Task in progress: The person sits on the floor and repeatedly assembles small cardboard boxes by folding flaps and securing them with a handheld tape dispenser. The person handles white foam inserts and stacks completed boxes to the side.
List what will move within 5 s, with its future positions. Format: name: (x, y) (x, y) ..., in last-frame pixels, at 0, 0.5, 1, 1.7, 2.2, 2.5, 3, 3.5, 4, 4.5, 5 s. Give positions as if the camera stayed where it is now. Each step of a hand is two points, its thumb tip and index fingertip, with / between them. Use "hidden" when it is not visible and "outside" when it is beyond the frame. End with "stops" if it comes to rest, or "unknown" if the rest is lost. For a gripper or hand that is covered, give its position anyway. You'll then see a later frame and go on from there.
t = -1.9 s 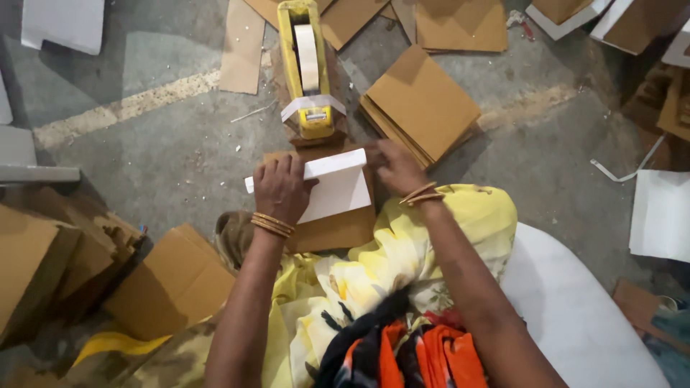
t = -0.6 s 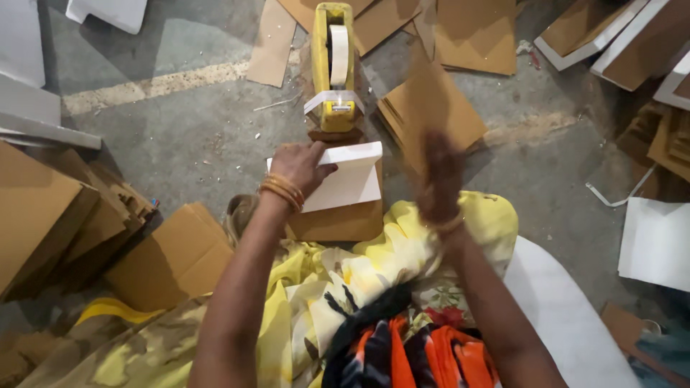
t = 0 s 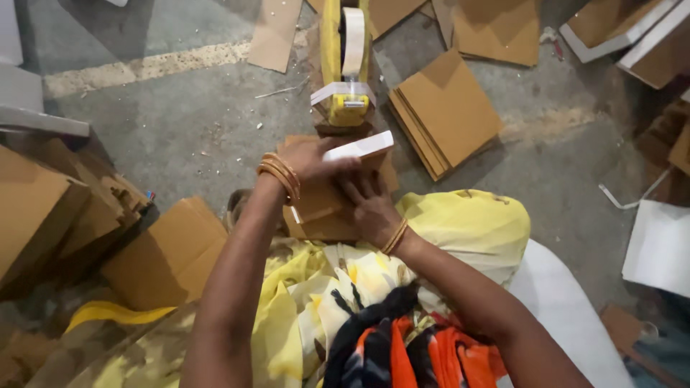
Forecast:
white L-shaped foam insert: (340, 156) (338, 155) (336, 156) (324, 153) (323, 151) (323, 148) (319, 146) (321, 149) (321, 155) (335, 171) (332, 168)
square brown cardboard sheet: (332, 192) (344, 190) (347, 187) (337, 184) (336, 177) (337, 175) (336, 172) (338, 176) (338, 183) (346, 204) (344, 202)
left hand: (352, 170)/(341, 145) (330, 161)/(334, 146) (341, 170)/(339, 145) (322, 158)/(321, 141) (322, 153)/(324, 135) (322, 148)/(323, 137) (323, 153)/(323, 137) (321, 152)/(324, 138) (326, 157)/(328, 139) (337, 172)/(344, 157) (333, 169)/(339, 154)
right hand: (344, 213)/(339, 183) (352, 210)/(340, 184) (361, 170)/(390, 113) (358, 175)/(367, 125) (358, 76)/(355, 86) (368, 158)/(368, 158) (373, 152)/(378, 146) (371, 139)/(377, 96) (361, 130)/(370, 86) (375, 155)/(373, 132) (378, 177)/(377, 156)

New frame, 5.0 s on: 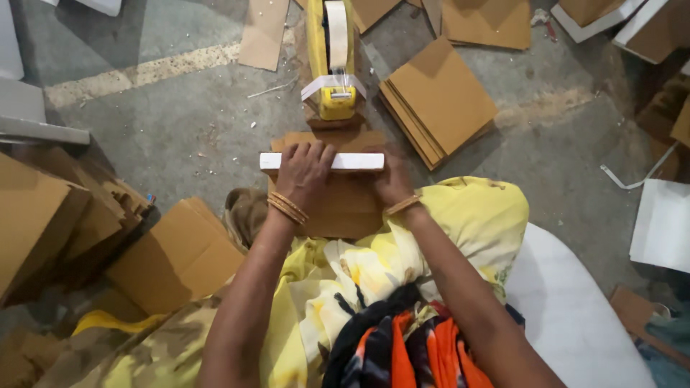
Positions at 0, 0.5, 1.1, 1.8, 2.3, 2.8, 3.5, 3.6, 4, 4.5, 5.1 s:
white L-shaped foam insert: (323, 164) (370, 154) (356, 151) (389, 143) (393, 142) (393, 141) (384, 168) (383, 172) (394, 170) (355, 145) (306, 152)
square brown cardboard sheet: (336, 196) (369, 180) (361, 181) (394, 172) (396, 171) (387, 175) (381, 198) (381, 201) (385, 200) (361, 176) (326, 181)
left hand: (324, 165)/(329, 150) (315, 162)/(319, 143) (311, 161)/(320, 142) (336, 163)/(338, 132) (334, 162)/(335, 130) (334, 159)/(338, 133) (340, 191)/(334, 162) (346, 192)/(344, 165) (340, 190)/(345, 166) (339, 171)/(314, 133) (321, 149)/(327, 125)
right hand: (370, 171)/(368, 150) (399, 160)/(405, 148) (344, 82)/(342, 84) (353, 174)/(350, 168) (358, 175)/(361, 166) (343, 118)/(350, 73) (339, 153)/(343, 152) (337, 150)/(343, 153) (343, 137)/(353, 119) (388, 168)/(380, 144) (390, 165)/(402, 145)

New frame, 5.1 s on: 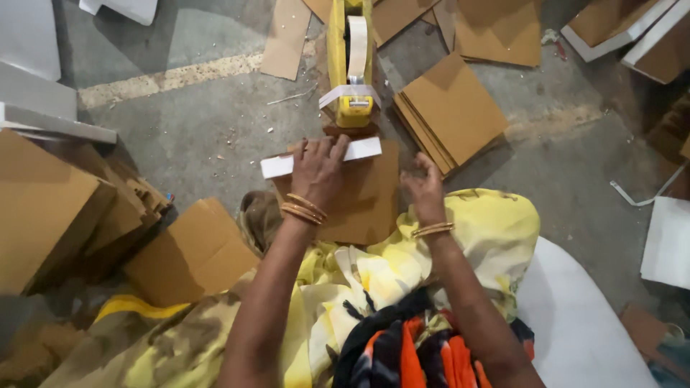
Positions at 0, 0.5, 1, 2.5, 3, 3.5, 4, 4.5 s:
white L-shaped foam insert: (321, 160) (327, 159) (324, 148) (338, 180) (337, 174) (381, 163) (384, 163) (398, 152)
square brown cardboard sheet: (340, 189) (343, 186) (340, 180) (351, 214) (352, 207) (378, 192) (377, 192) (402, 182)
left hand: (336, 157)/(344, 134) (339, 160)/(343, 132) (344, 153)/(341, 128) (352, 184)/(361, 164) (352, 180)/(361, 162) (328, 177)/(330, 151) (329, 175)/(332, 150) (352, 170)/(349, 141)
right hand: (403, 176)/(416, 157) (366, 88)/(364, 94) (370, 168)/(366, 163) (382, 167)/(383, 134) (386, 166)/(385, 151) (440, 163)/(416, 141) (370, 130)/(370, 131) (365, 182)/(361, 173)

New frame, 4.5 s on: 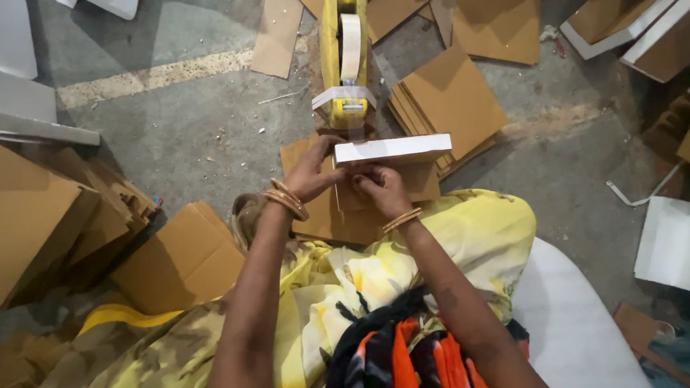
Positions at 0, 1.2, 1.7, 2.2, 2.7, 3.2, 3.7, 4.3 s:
white L-shaped foam insert: (392, 151) (397, 159) (395, 184) (399, 182) (398, 186) (399, 187) (386, 163) (367, 171)
square brown cardboard sheet: (397, 181) (385, 190) (384, 211) (385, 212) (385, 216) (383, 216) (371, 192) (366, 196)
left hand: (346, 169)/(343, 140) (339, 174)/(348, 146) (352, 198)/(342, 170) (364, 197)/(368, 173) (359, 201)/(349, 177) (340, 203)/(342, 172) (340, 186)/(326, 159) (332, 181)/(328, 155)
right hand: (360, 181)/(355, 172) (353, 133)/(366, 89) (352, 161)/(348, 140) (361, 161)/(354, 144) (362, 182)/(366, 154) (392, 199)/(382, 174) (382, 179)/(378, 147) (405, 183)/(399, 154)

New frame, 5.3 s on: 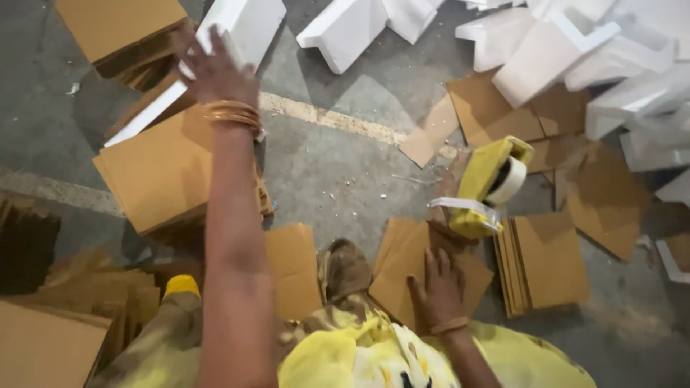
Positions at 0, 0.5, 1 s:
white L-shaped foam insert: (243, 32) (243, 32) (286, 59)

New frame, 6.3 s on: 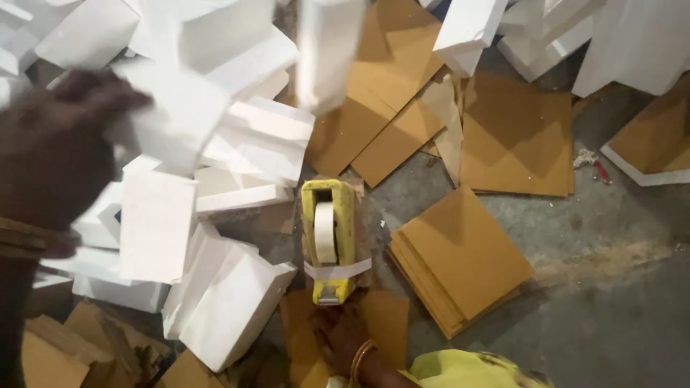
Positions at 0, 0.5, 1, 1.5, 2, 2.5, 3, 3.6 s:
narrow white foam corner piece: (327, 48) (399, 84) (399, 84) (399, 84) (399, 84) hidden hidden hidden
wide white L-shaped foam insert: hidden hidden (240, 34) (85, 242) (268, 337) (349, 364) outside outside
right hand: (320, 336)/(315, 323) (315, 337)/(313, 320) (326, 338)/(324, 317) (347, 352)/(343, 334) (390, 304)/(393, 269) (378, 361)/(390, 334) outside outside/(385, 381)

